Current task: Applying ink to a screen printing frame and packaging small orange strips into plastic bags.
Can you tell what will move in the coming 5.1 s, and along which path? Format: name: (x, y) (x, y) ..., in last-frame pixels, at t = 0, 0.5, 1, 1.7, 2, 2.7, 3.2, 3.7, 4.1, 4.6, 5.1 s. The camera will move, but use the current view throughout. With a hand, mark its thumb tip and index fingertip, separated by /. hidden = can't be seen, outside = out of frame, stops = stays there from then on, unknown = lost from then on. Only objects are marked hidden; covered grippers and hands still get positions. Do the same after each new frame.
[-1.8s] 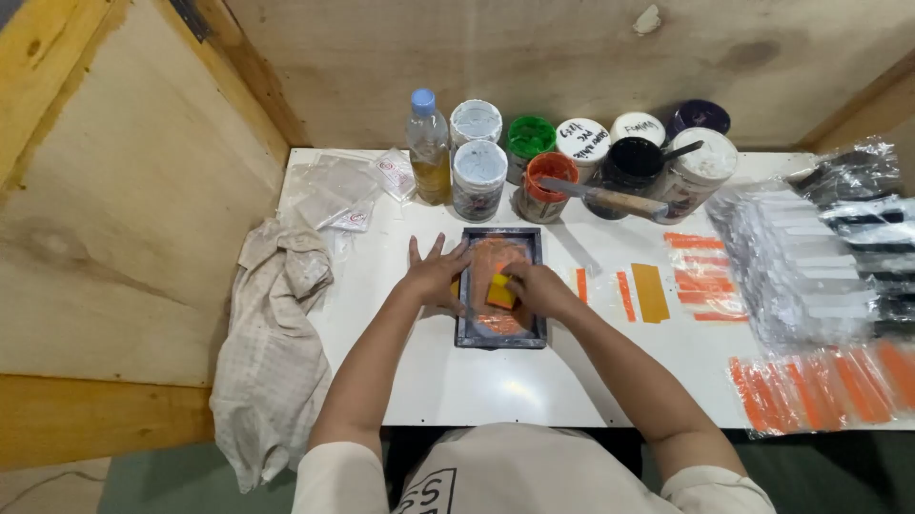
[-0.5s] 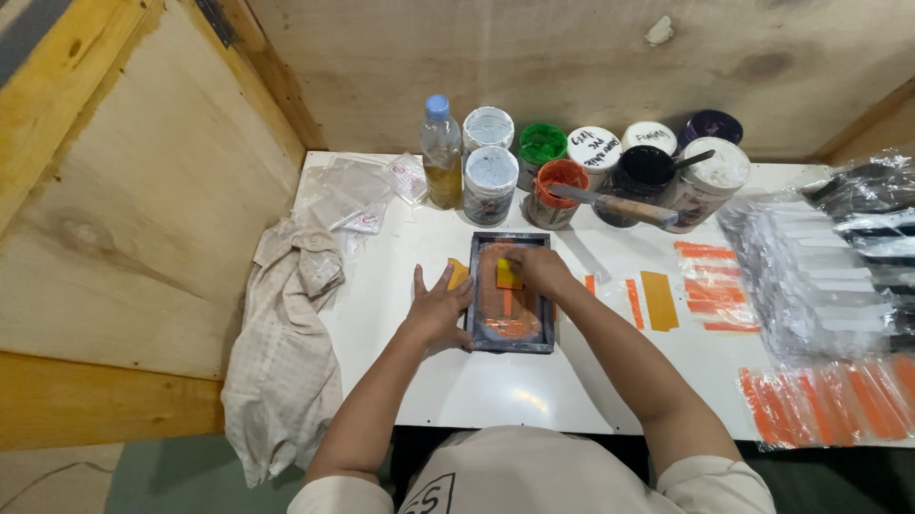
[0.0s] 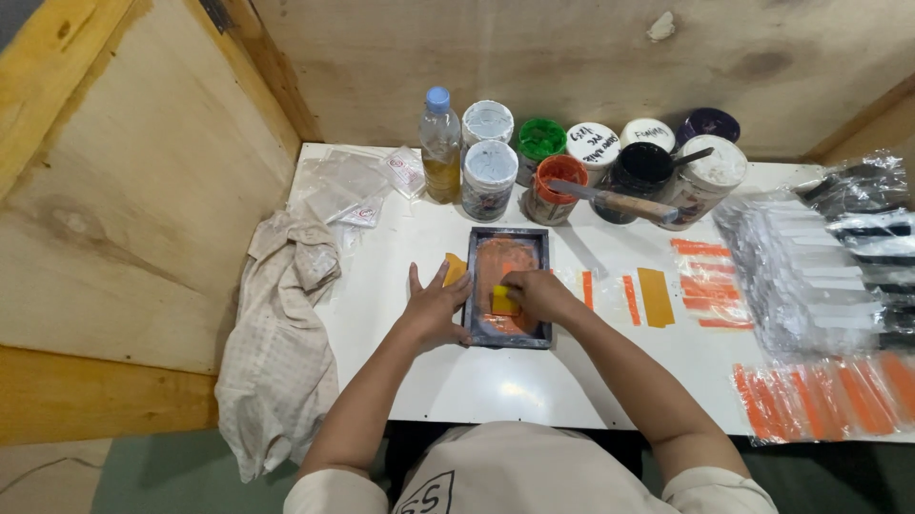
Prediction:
small yellow squeegee: (503, 300) (520, 247) (512, 249) (510, 249) (510, 250) (502, 278) (506, 271) (513, 246) (512, 252) (504, 274) (509, 279)
left hand: (474, 341)/(472, 286) (480, 302)/(477, 254) (472, 315)/(479, 250) (471, 314)/(477, 252) (472, 315)/(477, 252) (471, 313)/(476, 253) (474, 314)/(479, 259) (471, 332)/(472, 274) (472, 338)/(474, 280) (473, 336)/(473, 279) (483, 329)/(474, 278)
right hand: (506, 292)/(500, 285) (526, 238)/(522, 231) (516, 240)/(512, 234) (518, 241)/(512, 236) (518, 242)/(512, 236) (505, 268)/(501, 262) (514, 263)/(508, 251) (520, 236)/(516, 231) (517, 244)/(513, 237) (509, 266)/(503, 260) (518, 273)/(511, 264)

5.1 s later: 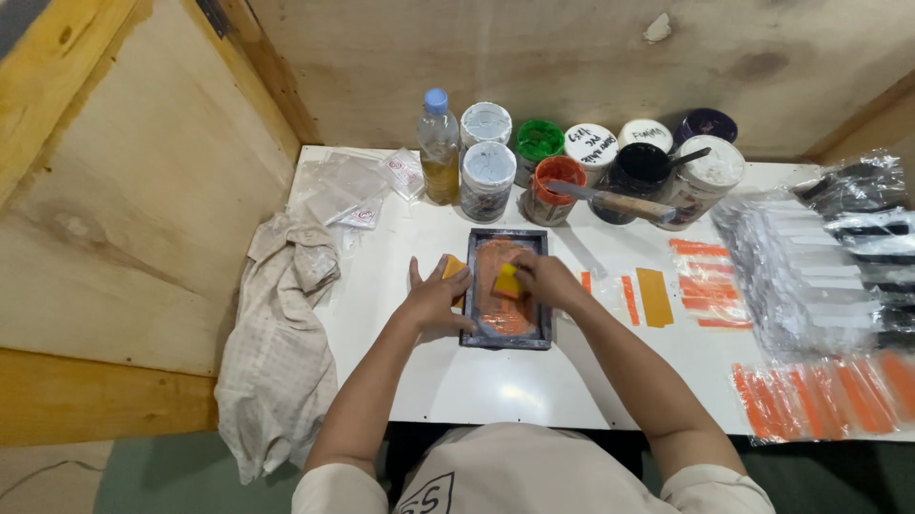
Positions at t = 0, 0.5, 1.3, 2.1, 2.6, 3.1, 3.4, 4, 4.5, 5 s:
small yellow squeegee: (508, 280) (510, 249) (508, 249) (501, 298) (518, 243) (509, 252) (509, 253) (505, 289) (515, 263) (510, 250)
left hand: (481, 329)/(472, 279) (482, 311)/(476, 245) (474, 315)/(477, 249) (474, 315)/(477, 250) (471, 315)/(475, 257) (473, 339)/(470, 279) (472, 339)/(473, 282) (471, 339)/(472, 280) (471, 336)/(470, 277) (477, 312)/(482, 249)
right hand: (516, 274)/(509, 265) (516, 239)/(514, 235) (515, 241)/(509, 236) (505, 289)/(499, 284) (526, 234)/(523, 227) (515, 244)/(509, 238) (515, 247)/(509, 240) (508, 283)/(502, 276) (524, 257)/(519, 247) (516, 242)/(512, 236)

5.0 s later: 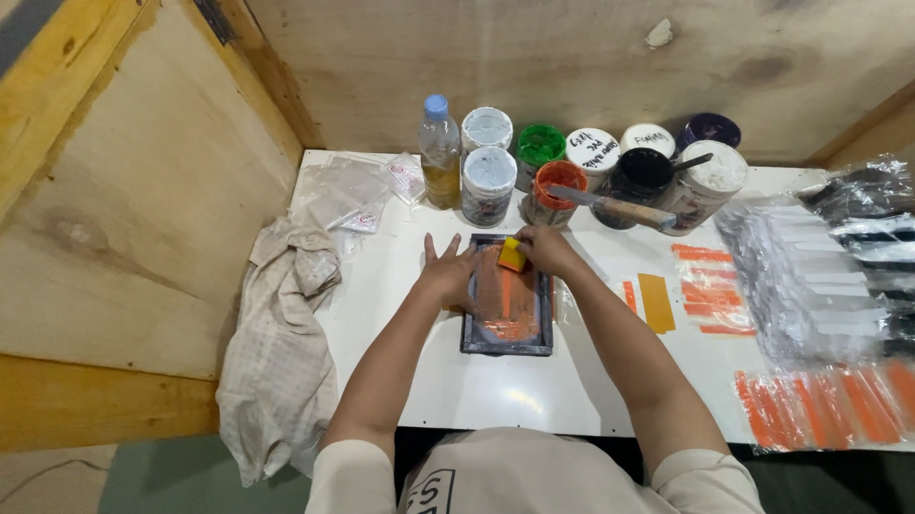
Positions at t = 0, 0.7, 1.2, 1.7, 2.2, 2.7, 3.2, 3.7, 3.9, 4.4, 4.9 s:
small yellow squeegee: (512, 254) (511, 261) (507, 290) (516, 274) (511, 259) stops
left hand: (478, 317)/(483, 254) (476, 317)/(478, 258) (477, 317)/(478, 259) (475, 314)/(479, 259) (469, 337)/(468, 285) (470, 340)/(475, 286) stops
right hand: (518, 246)/(514, 240) (516, 252)/(510, 245) (510, 282)/(507, 277) (526, 269)/(519, 259) (520, 255)/(516, 245) (514, 263)/(508, 258) (516, 256)/(510, 248) (507, 254)/(501, 251) (511, 263)/(508, 261) (519, 254)/(513, 248) (519, 259)/(513, 256)

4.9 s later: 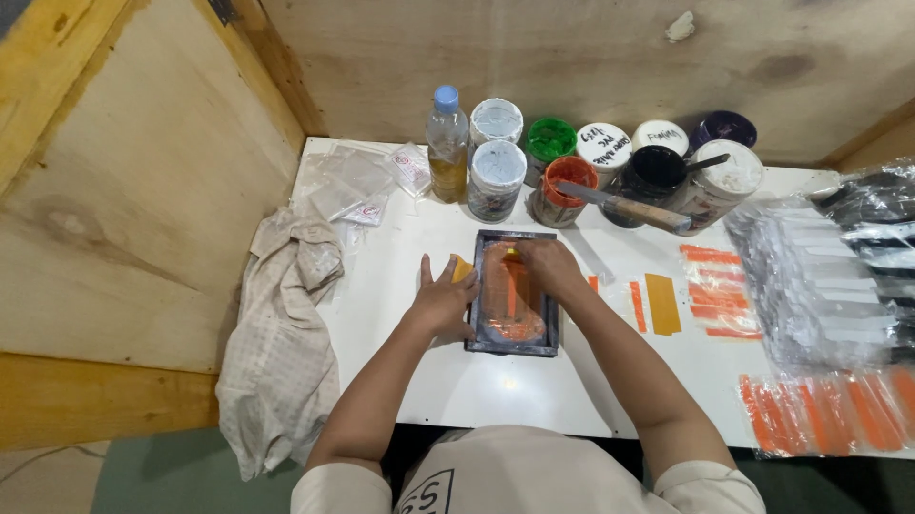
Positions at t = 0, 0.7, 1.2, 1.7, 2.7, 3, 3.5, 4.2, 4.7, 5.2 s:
small yellow squeegee: (513, 256) (517, 250) (510, 277) (510, 298) (515, 256) (514, 272) (510, 304) (520, 245) (514, 261) (508, 300)
left hand: (473, 336)/(480, 287) (474, 336)/(479, 287) (472, 336)/(479, 286) (471, 335)/(478, 287) (469, 320)/(481, 258) stops
right hand: (524, 255)/(517, 251) (523, 240)/(518, 235) (515, 268)/(508, 263) (516, 291)/(513, 284) (517, 247)/(516, 242) (517, 263)/(515, 257) (510, 295)/(512, 291) (527, 238)/(522, 229) (519, 250)/(512, 241) (513, 292)/(505, 282)

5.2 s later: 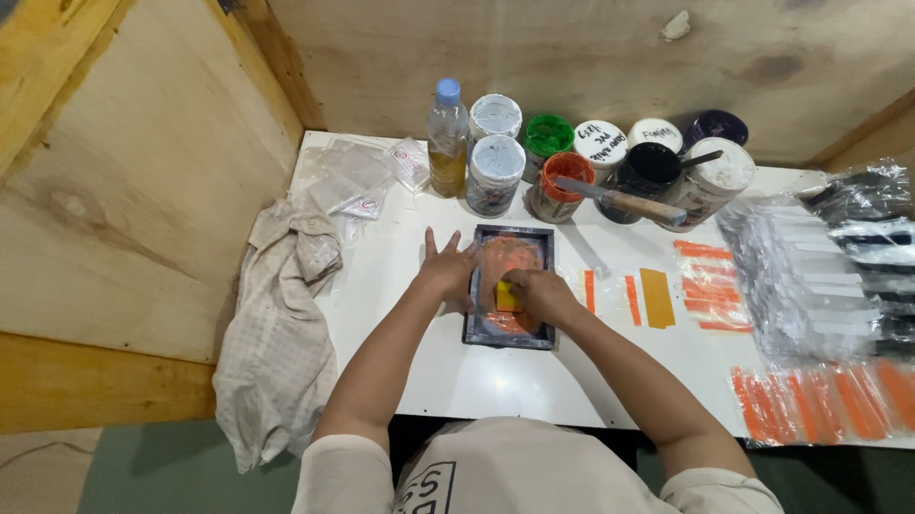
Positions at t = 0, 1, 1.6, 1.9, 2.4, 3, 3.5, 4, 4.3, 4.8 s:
small yellow squeegee: (508, 296) (515, 244) (515, 247) (522, 241) (518, 247) (516, 253) (508, 287) (520, 257) (518, 244) (510, 258)
right hand: (512, 288)/(504, 278) (521, 233)/(516, 225) (523, 239)/(517, 230) (530, 233)/(524, 225) (524, 241)/(518, 233) (523, 246)/(516, 236) (511, 280)/(505, 271) (529, 252)/(523, 239) (525, 236)/(519, 228) (517, 249)/(508, 240)

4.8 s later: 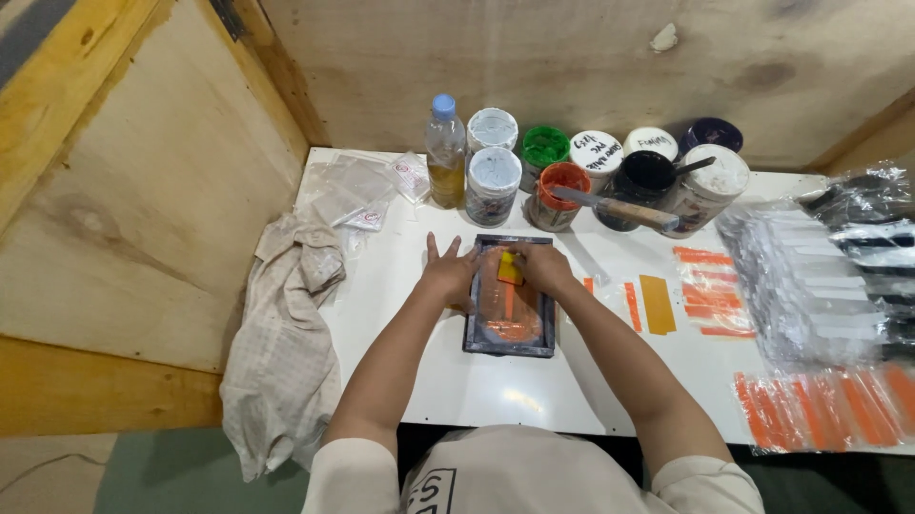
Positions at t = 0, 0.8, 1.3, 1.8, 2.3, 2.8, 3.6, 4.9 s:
small yellow squeegee: (510, 267) (515, 264) (518, 261) (513, 292) (510, 291) (514, 256) stops
left hand: (473, 314)/(480, 261) (474, 312)/(480, 267) (478, 329)/(481, 287) (477, 328)/(480, 288) (479, 309)/(480, 278) (481, 303)/(480, 257) stops
right hand: (517, 258)/(508, 249) (523, 258)/(518, 248) (523, 254)/(520, 246) (515, 282)/(512, 276) (517, 284)/(512, 272) (521, 249)/(516, 241) (520, 246)/(517, 238) (528, 245)/(524, 237)

